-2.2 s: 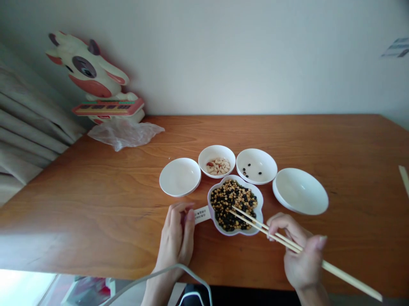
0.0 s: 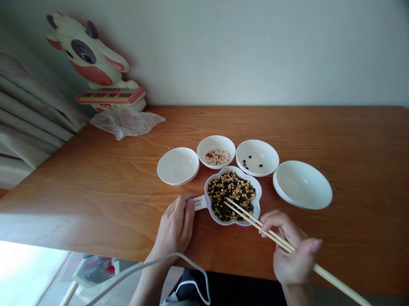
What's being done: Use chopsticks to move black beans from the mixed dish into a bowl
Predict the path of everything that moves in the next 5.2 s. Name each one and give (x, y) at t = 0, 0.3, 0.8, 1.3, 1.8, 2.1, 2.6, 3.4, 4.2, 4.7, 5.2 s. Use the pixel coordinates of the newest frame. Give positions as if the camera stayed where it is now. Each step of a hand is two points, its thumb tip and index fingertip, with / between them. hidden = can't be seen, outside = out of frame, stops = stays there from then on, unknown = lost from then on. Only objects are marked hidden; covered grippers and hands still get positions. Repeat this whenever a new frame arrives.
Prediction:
pair of wooden chopsticks: (298, 252) (297, 251) (298, 252) (293, 250) (292, 250) (292, 250) (289, 250) (278, 245) (287, 248) (280, 246) (272, 251)
right hand: (326, 248)/(263, 234) (318, 242)/(264, 235) (337, 253)/(268, 237) (314, 238)/(263, 236) (314, 240)/(262, 236) (330, 254)/(265, 241) (311, 241)/(259, 236) (298, 246)/(253, 239) (311, 247)/(256, 241) (283, 237)/(248, 236) (276, 243)/(248, 242)

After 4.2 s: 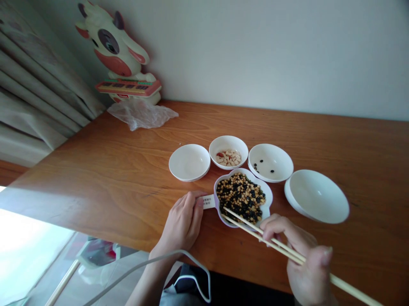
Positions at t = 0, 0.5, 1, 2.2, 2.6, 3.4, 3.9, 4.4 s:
pair of wooden chopsticks: (302, 260) (296, 257) (288, 261) (352, 160) (328, 162) (286, 167) (285, 168) (275, 170)
right hand: (333, 263)/(266, 247) (303, 249)/(259, 242) (295, 254)/(259, 248) outside/(351, 165) unknown

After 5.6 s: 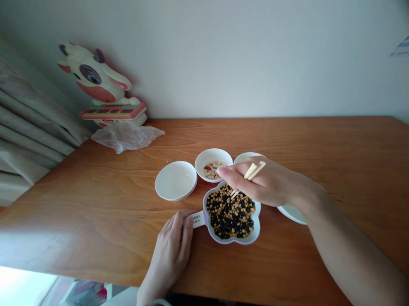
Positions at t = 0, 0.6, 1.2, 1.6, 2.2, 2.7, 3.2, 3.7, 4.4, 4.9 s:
pair of wooden chopsticks: (246, 179) (272, 166) (334, 136) (319, 140) (308, 145) (316, 141) (274, 153) (290, 157) (249, 179) (245, 180)
right hand: (223, 175)/(250, 184) (245, 153)/(257, 183) (301, 117)/(294, 157) (290, 124)/(289, 158) (286, 129)/(283, 161) (293, 124)/(287, 158) (259, 140)/(268, 167) (262, 148)/(267, 172) (227, 175)/(242, 192) (225, 176)/(240, 193)

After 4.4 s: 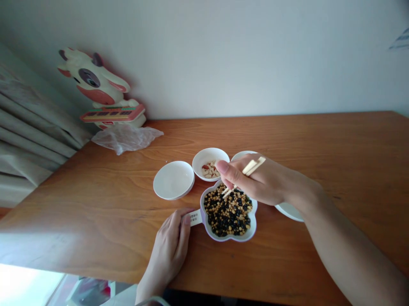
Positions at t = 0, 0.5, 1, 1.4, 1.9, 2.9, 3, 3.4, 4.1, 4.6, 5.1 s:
pair of wooden chopsticks: (242, 177) (239, 177) (240, 175) (240, 177) (240, 175) (239, 177) (238, 176) (245, 172) (246, 170) (297, 142) (273, 159)
right hand: (220, 173)/(237, 189) (217, 174)/(234, 191) (220, 168)/(237, 187) (218, 170)/(237, 187) (218, 170)/(237, 187) (220, 166)/(235, 188) (218, 168)/(234, 189) (224, 159)/(239, 185) (226, 155)/(239, 183) (276, 124)/(274, 159) (249, 143)/(259, 178)

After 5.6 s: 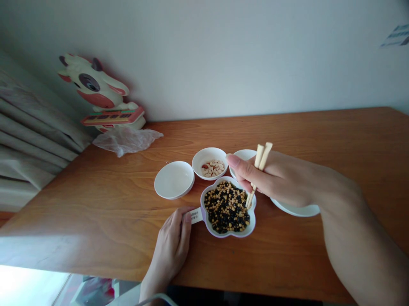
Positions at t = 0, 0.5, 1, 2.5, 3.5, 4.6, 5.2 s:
pair of wooden chopsticks: (256, 176) (245, 181) (244, 180) (289, 144) hidden (237, 198) (232, 195)
right hand: (233, 167)/(250, 188) (222, 168)/(251, 191) (221, 168)/(249, 192) (260, 146)/(276, 162) unknown

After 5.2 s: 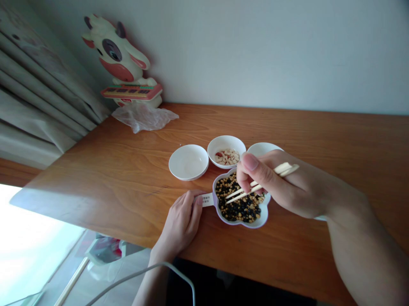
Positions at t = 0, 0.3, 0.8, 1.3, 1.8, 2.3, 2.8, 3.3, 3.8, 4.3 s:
pair of wooden chopsticks: (261, 184) (272, 180) (259, 187) (259, 187) (261, 186) (275, 181) (273, 179) (274, 178) (276, 179) (281, 177)
right hand: (243, 167)/(252, 194) (256, 160)/(260, 195) (241, 169)/(250, 198) (242, 169)/(251, 200) (243, 169)/(253, 199) (260, 159)/(266, 194) (263, 155)/(269, 191) (263, 157)/(266, 190) (264, 154)/(269, 188) (271, 156)/(273, 187)

